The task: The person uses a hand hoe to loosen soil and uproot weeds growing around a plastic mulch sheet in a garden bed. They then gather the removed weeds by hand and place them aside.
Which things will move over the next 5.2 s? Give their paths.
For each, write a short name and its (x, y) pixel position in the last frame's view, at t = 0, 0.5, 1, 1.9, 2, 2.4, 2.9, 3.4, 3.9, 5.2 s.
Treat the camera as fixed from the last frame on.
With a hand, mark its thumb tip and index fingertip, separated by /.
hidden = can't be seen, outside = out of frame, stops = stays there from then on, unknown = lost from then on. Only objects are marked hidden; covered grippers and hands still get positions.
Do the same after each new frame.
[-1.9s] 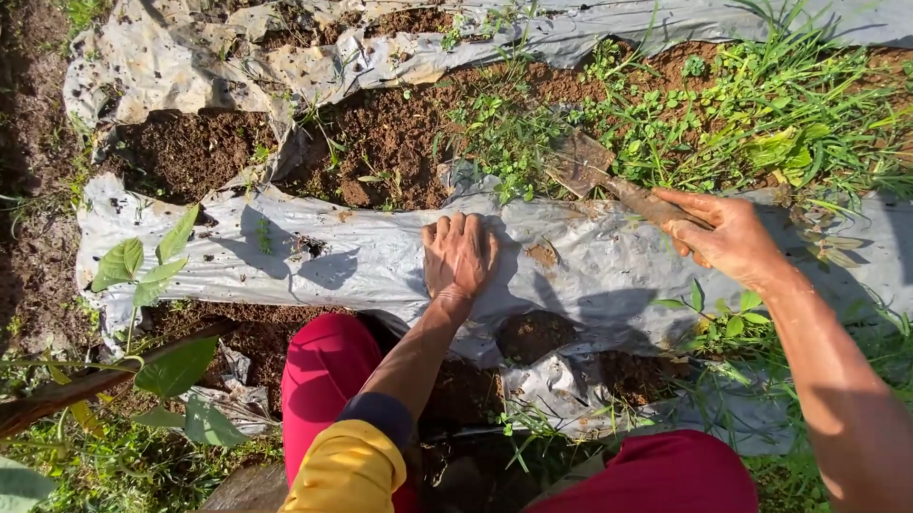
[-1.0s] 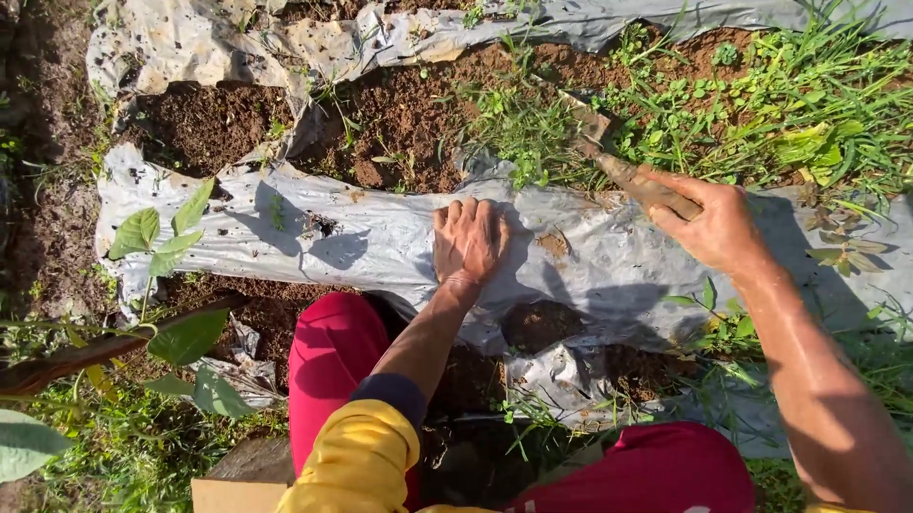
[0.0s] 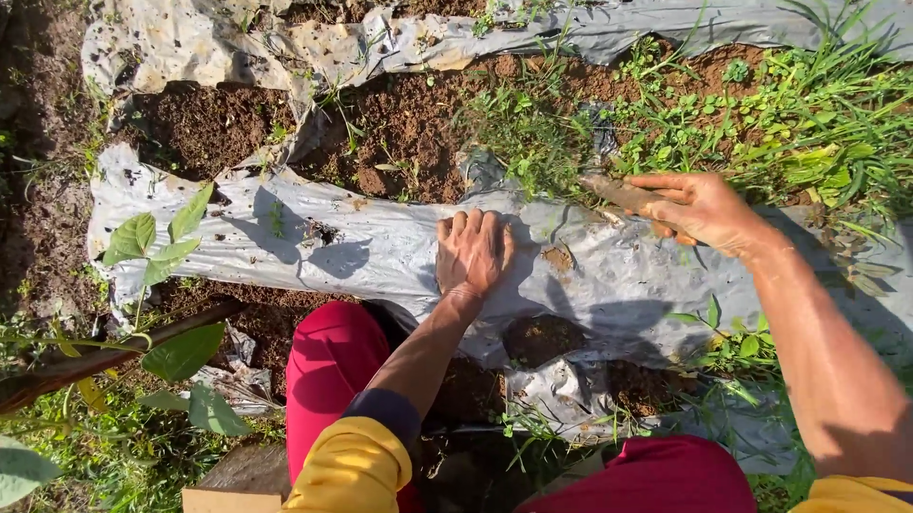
flat-bladed hand hoe with wooden handle: (588, 182) (611, 188) (652, 189) (744, 236) stops
clump of small leafy weeds: (528, 137) (541, 160) (544, 161) (540, 148) (534, 125) (505, 105) (517, 110) (531, 122) (405, 115) (689, 313)
right hand: (648, 212)/(631, 183) (686, 258)/(690, 209) (715, 286)/(712, 261) (532, 221)/(591, 165) (545, 173)/(565, 132) (453, 125)/(502, 62) (520, 106)/(531, 91) (518, 104)/(564, 61) (404, 121)/(397, 108) (726, 300)/(721, 282)

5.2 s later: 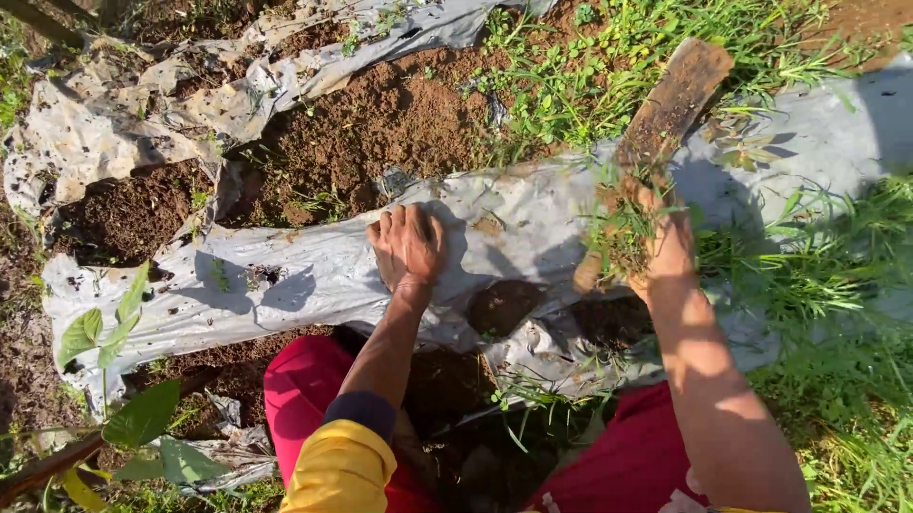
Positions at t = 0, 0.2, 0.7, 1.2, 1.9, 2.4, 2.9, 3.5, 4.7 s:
flat-bladed hand hoe with wooden handle: (643, 151) (643, 151) (643, 151) (648, 160) (603, 148) (597, 156) (670, 161) (659, 159) (683, 183)
clump of small leafy weeds: (622, 228) (819, 295) hidden hidden hidden hidden hidden hidden hidden
left hand: (433, 220)/(420, 219) (433, 219)/(416, 216) (504, 158)/(481, 132) (513, 145)/(502, 140) (504, 146)/(507, 156) (500, 145)/(496, 139) (520, 142)/(510, 134) (596, 127)/(587, 119) (575, 126)/(575, 119)
right hand: (648, 204)/(645, 193) (821, 306)/(837, 300) (650, 253)/(657, 244) (606, 242)/(621, 223) (615, 189)/(621, 151) (605, 192)/(612, 151) (643, 224)/(641, 217) (624, 225)/(644, 216) (690, 216)/(714, 184)

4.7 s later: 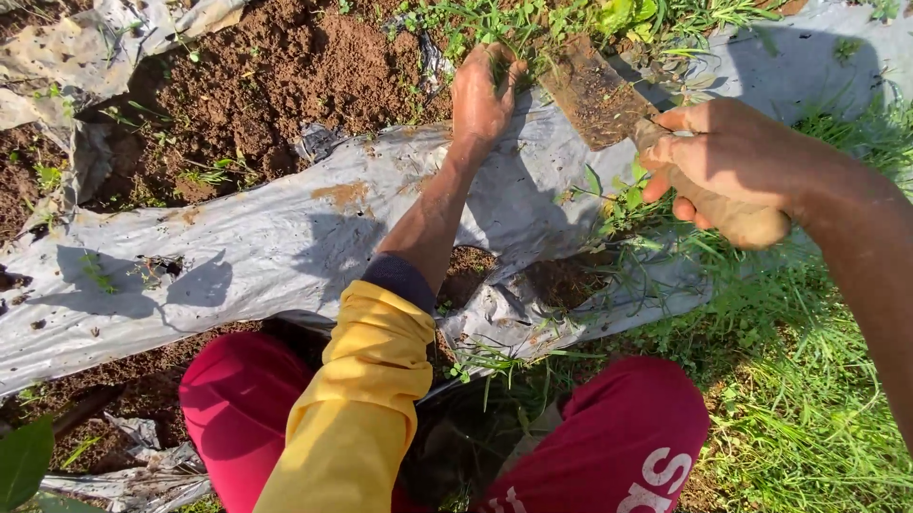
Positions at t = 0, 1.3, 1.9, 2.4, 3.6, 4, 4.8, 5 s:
flat-bladed hand hoe with wooden handle: (631, 125) (604, 109) (617, 112) (715, 78) (613, 104) (621, 94) (409, 143) (415, 137)
tuft of long grass blades: (511, 40) (511, 40) (511, 40) (465, 36) outside (325, 38) (239, 122) (233, 119)
left hand: (514, 68)/(514, 60) (506, 86)/(521, 66) (515, 78)/(524, 66) (456, 38)/(453, 36) (481, 6)/(490, 5) (334, 61)/(325, 75) (276, 162)/(227, 149) (274, 159)/(221, 141)
right hand: (646, 157)/(665, 123) (622, 130)/(624, 137) (644, 116)/(633, 139) (733, 143)/(744, 101) (577, 174)/(581, 163) (591, 162)/(589, 158) (376, 195)/(383, 180) (386, 184)/(397, 176)

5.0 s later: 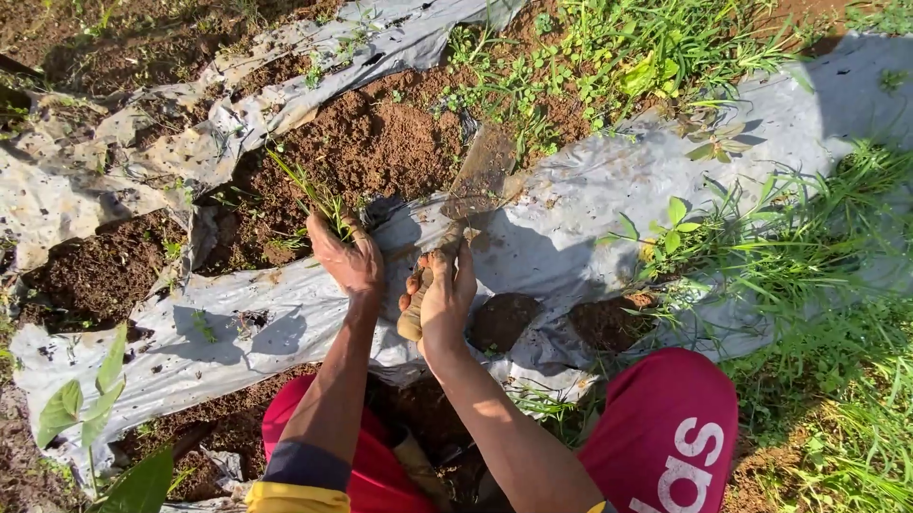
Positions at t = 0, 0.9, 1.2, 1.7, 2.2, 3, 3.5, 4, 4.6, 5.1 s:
flat-bladed hand hoe with wooden handle: (468, 204) (459, 192) (457, 174) (468, 183) (506, 139) (544, 83) (607, 63) (548, 132) (543, 152) (593, 112)
tuft of long grass blades: (320, 200) (329, 199) (334, 194) (336, 194) (336, 196) (340, 197) stops
left hand: (349, 227)/(309, 217) (349, 215)/(319, 208) (354, 216)/(318, 207) (360, 221)/(320, 206) (360, 225)/(319, 209) (364, 236)/(324, 209) (364, 218)/(326, 205) stops
right hand: (444, 247)/(453, 237) (461, 241)/(456, 230) (461, 221)/(456, 213) (454, 231)/(453, 224) (485, 163)/(493, 156) (534, 98)/(526, 85) (606, 74)/(599, 67) (523, 182)/(537, 171) (504, 196)/(500, 192) (567, 131)/(566, 128)

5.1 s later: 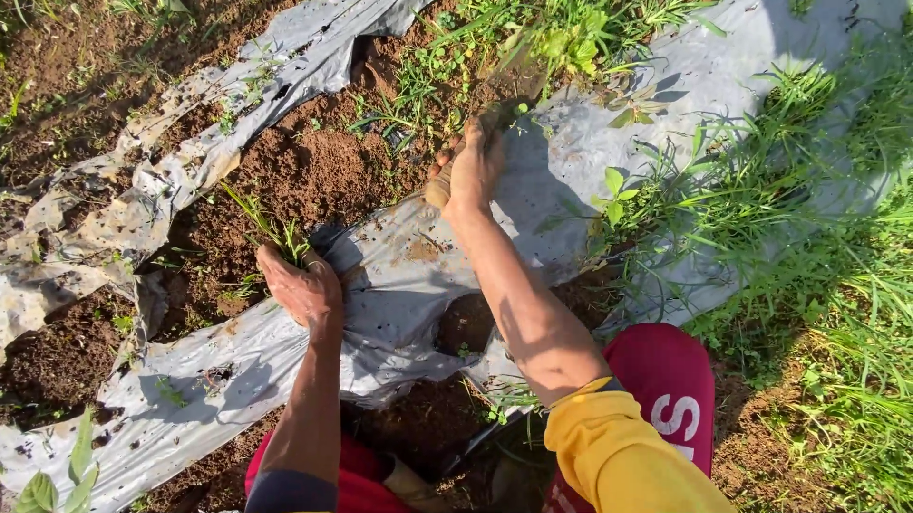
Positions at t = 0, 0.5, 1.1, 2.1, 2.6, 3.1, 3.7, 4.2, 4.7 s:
flat-bladed hand hoe with wooden handle: (502, 103) (519, 91) (567, 34) (490, 147) (579, 153) (513, 168) (533, 106) (579, 60) (561, 73)
left hand: (299, 251)/(263, 242) (301, 250)/(284, 243) (299, 252)/(275, 244) (302, 251)/(280, 240) (301, 250)/(281, 242) (304, 249)/(278, 241) (303, 248)/(276, 241) (307, 258)/(290, 245) (298, 244)/(291, 247)
right hand: (480, 128)/(482, 123) (493, 114)/(485, 109) (559, 41)/(541, 48) (469, 196)/(469, 192) (543, 234)/(564, 203) (504, 233)/(500, 212) (518, 135)/(505, 135) (567, 73)/(556, 69) (547, 90)/(542, 82)

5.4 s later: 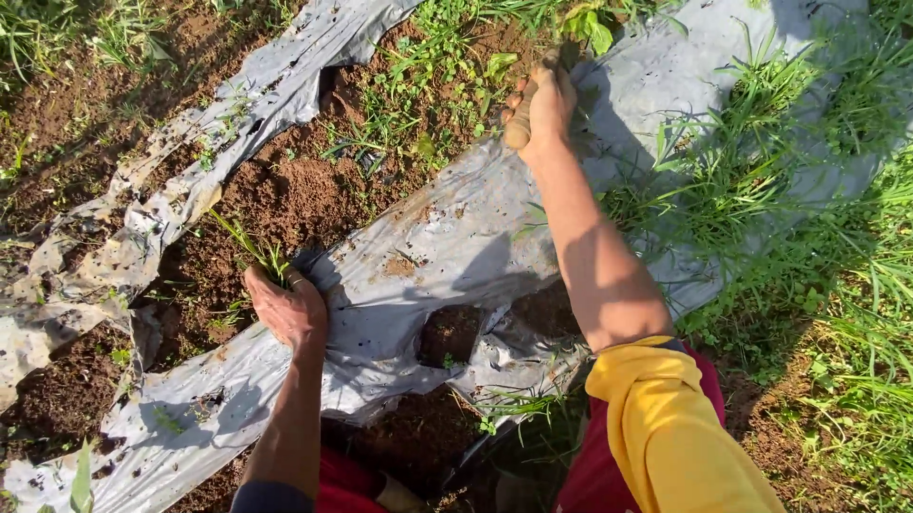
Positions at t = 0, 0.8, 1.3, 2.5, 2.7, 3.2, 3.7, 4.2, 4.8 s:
flat-bladed hand hoe with wooden handle: (556, 57) (595, 23) (515, 100) (674, 124) (697, 107) stops
tuft of long grass blades: (261, 254) (263, 253) (261, 253) (418, 210) (433, 178) (445, 173) stops
yellow-green broad-leaved weed: (588, 24) (634, 10) (613, 28) (613, 28) (613, 28) outside outside outside outside
left hand: (281, 274)/(271, 267) (284, 268)/(272, 265) (282, 272)/(255, 265) (417, 222)/(403, 196) (427, 186)/(392, 196) (457, 184)/(423, 188) (463, 190)/(437, 182) (464, 192)/(436, 186) (462, 187)/(435, 178)
right hand: (534, 75)/(533, 65) (578, 35)/(572, 31) (508, 136)/(504, 137) (624, 168)/(650, 154) (618, 154)/(690, 105) outside outside outside outside

